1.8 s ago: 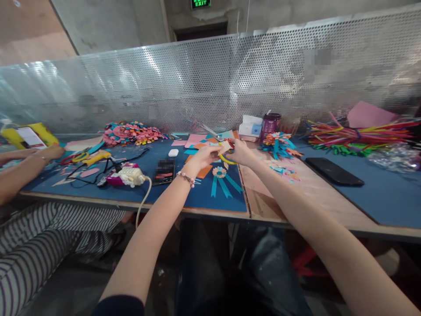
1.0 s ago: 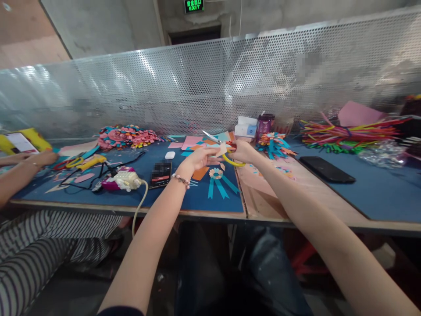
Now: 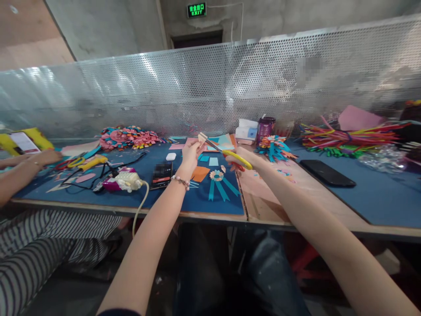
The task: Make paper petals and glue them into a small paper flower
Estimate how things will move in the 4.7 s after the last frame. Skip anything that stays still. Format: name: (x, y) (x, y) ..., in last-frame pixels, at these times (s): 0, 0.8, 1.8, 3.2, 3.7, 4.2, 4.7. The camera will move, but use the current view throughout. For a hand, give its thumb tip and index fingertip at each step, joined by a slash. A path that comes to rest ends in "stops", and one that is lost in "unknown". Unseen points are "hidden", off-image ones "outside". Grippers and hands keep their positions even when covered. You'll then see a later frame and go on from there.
right hand: (226, 162)/(228, 162) (225, 162)/(226, 162) (225, 162)/(226, 161) (226, 162)/(227, 164) (226, 162)/(226, 164) (225, 161)/(229, 165) (233, 159)/(240, 160)

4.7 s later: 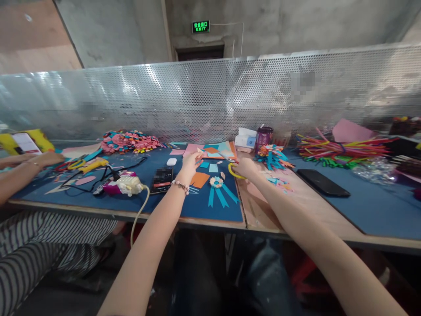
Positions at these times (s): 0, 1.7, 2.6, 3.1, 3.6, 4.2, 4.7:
scissors with red and yellow handles: (230, 162) (250, 173) stops
small peach paper piece: (200, 152) (217, 162) (226, 164) (225, 164) (221, 159) stops
left hand: (202, 153)/(200, 153) (217, 165)/(217, 162) (227, 168)/(226, 165) (224, 166)/(224, 167) (223, 163)/(223, 162) stops
right hand: (233, 166)/(239, 167) (243, 162)/(246, 163) (228, 164)/(231, 170) (228, 164)/(228, 169) (224, 160)/(222, 159) (225, 162)/(220, 158) (226, 164)/(219, 158)

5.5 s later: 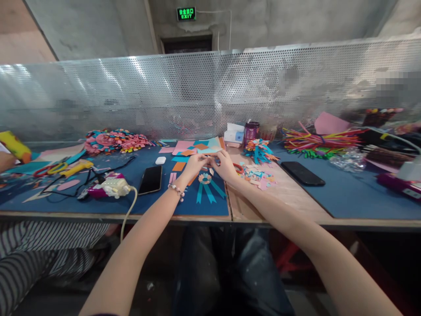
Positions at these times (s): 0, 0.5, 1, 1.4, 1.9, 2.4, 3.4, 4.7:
small peach paper piece: (209, 154) (208, 155) (208, 154) (206, 154) (199, 150) hidden hidden (205, 154)
left hand: (211, 159)/(211, 161) (210, 158)/(211, 159) (209, 156)/(210, 160) (208, 157)/(208, 160) (203, 153)/(202, 157) (203, 153)/(203, 156) (193, 151)/(200, 155) (206, 155)/(206, 157)
right hand: (213, 160)/(210, 157) (215, 162)/(208, 156) (216, 163)/(208, 155) (213, 165)/(206, 154) outside (197, 173)/(194, 171) (188, 166)/(181, 162) (208, 155)/(207, 157)

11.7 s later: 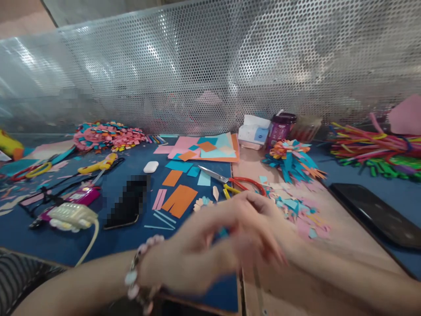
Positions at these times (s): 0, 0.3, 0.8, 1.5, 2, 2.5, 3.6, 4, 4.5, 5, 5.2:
small peach paper piece: hidden (232, 208) (237, 212) (238, 211) (238, 213) (238, 214) (237, 213) stops
left hand: (232, 205)/(240, 212) (236, 194)/(236, 204) (243, 212)/(241, 222) (245, 216)/(241, 224) (245, 217)/(243, 225) (247, 221)/(243, 226) (243, 220)/(239, 223) (242, 215)/(242, 221) stops
right hand: (233, 203)/(233, 208) (238, 203)/(238, 210) (244, 206)/(242, 213) (244, 206)/(243, 213) (245, 207)/(242, 214) (244, 207)/(245, 216) (239, 209)/(239, 216) stops

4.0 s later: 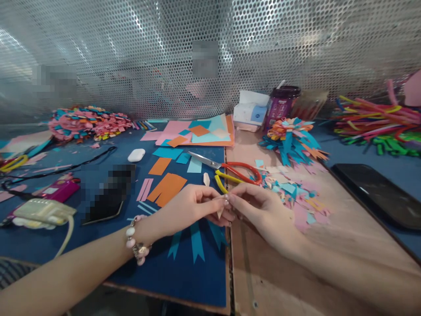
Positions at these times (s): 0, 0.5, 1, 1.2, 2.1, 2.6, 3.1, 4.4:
small peach paper piece: (222, 205) (223, 205) (222, 204) (223, 204) (222, 204) (223, 204) (225, 199) (225, 195)
left hand: (230, 204)/(232, 211) (230, 203)/(232, 210) (230, 205)/(230, 210) (230, 206)/(228, 211) (231, 206)/(229, 214) (232, 207)/(229, 215) (229, 205)/(229, 209) (225, 195)/(221, 200)
right hand: (226, 194)/(227, 203) (227, 193)/(228, 204) (227, 194)/(228, 203) (227, 194)/(229, 204) (230, 193)/(233, 208) (232, 189)/(235, 208) (230, 192)/(233, 203) (225, 199)/(227, 211)

